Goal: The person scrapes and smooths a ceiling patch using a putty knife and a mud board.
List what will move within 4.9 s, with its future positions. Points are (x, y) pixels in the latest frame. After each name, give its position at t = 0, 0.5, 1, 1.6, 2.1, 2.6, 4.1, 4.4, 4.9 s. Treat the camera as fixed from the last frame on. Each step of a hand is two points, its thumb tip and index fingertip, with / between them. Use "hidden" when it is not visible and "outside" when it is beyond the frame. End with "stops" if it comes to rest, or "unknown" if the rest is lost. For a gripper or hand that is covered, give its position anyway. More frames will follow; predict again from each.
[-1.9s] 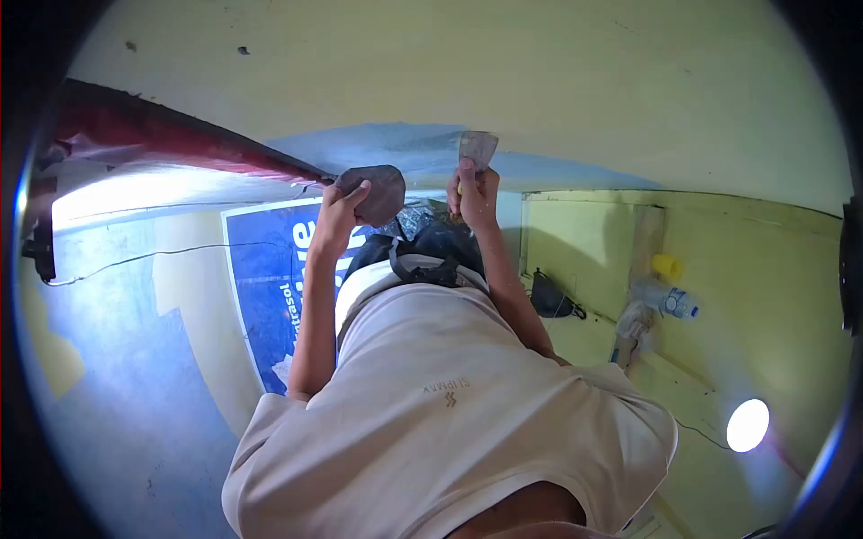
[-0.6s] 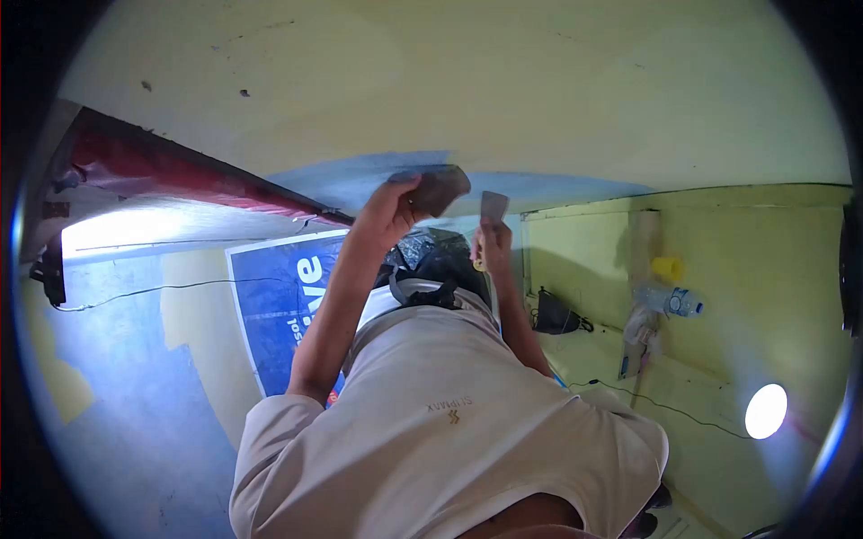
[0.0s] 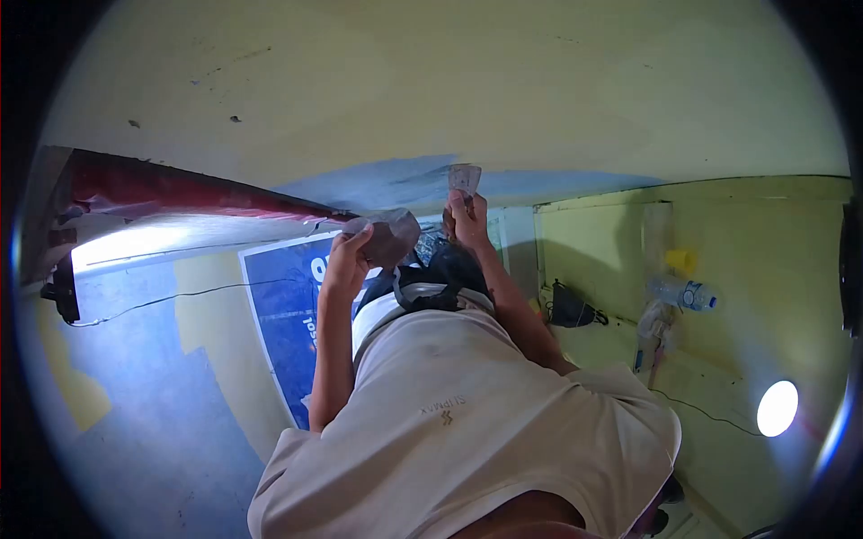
left hand: (368, 225)/(379, 223) (366, 221)/(377, 219) (367, 223)/(378, 222) (370, 223)/(380, 218) (375, 226)/(387, 226) (373, 230)/(384, 231) (386, 222)/(389, 213) stops

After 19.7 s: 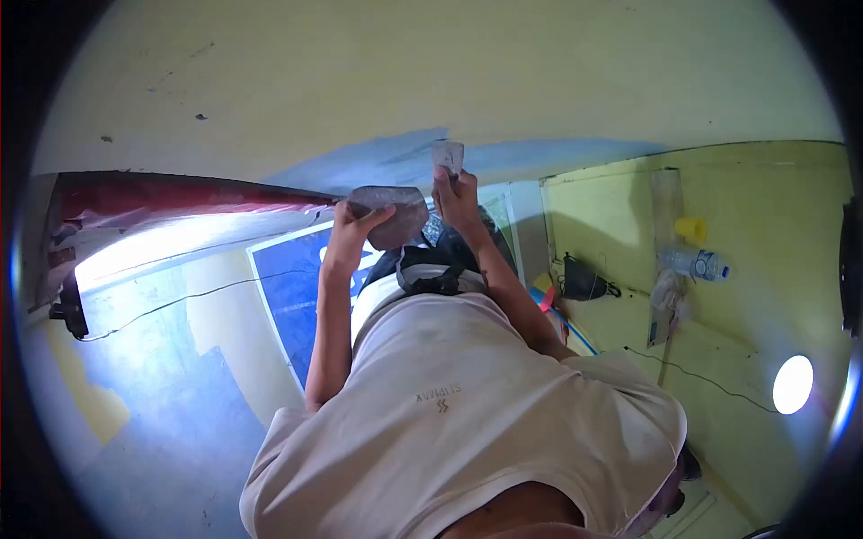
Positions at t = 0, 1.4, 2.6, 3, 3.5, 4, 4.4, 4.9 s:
right hand: (435, 169)/(433, 186) (446, 181)/(449, 192) (450, 171)/(446, 189) (453, 171)/(450, 190) (451, 170)/(448, 181) (447, 170)/(443, 183) (450, 169)/(445, 186) (455, 165)/(446, 184)

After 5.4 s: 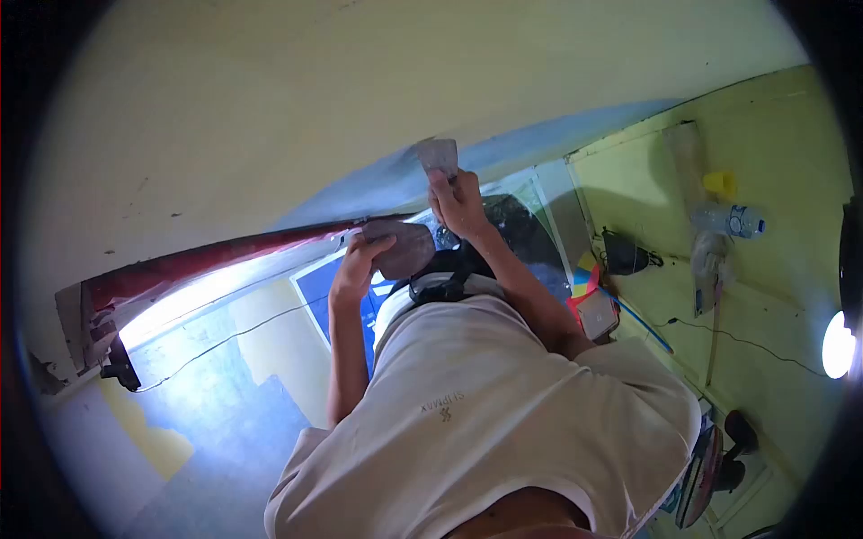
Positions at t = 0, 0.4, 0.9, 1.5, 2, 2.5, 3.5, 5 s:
metal putty knife: (438, 163) (441, 165) (441, 163) (489, 203) (461, 200) (461, 187) (447, 178) (474, 171)
gray-brown sandpaper sheet: (401, 248) (398, 252) (398, 252) (416, 196) (290, 242) (294, 247) (403, 258) (408, 257)
left hand: (393, 240)/(399, 228) (388, 240)/(394, 228) (388, 241)/(393, 231) (388, 184)/(408, 178) (271, 246)/(284, 225) (272, 263)/(281, 245) (383, 245)/(387, 239) (393, 246)/(396, 241)
right hand: (433, 179)/(435, 198) (435, 176)/(436, 200) (435, 173)/(439, 195) (485, 207)/(494, 227) (459, 210)/(466, 221) (459, 195)/(463, 204) (446, 186)/(448, 195) (471, 181)/(469, 195)

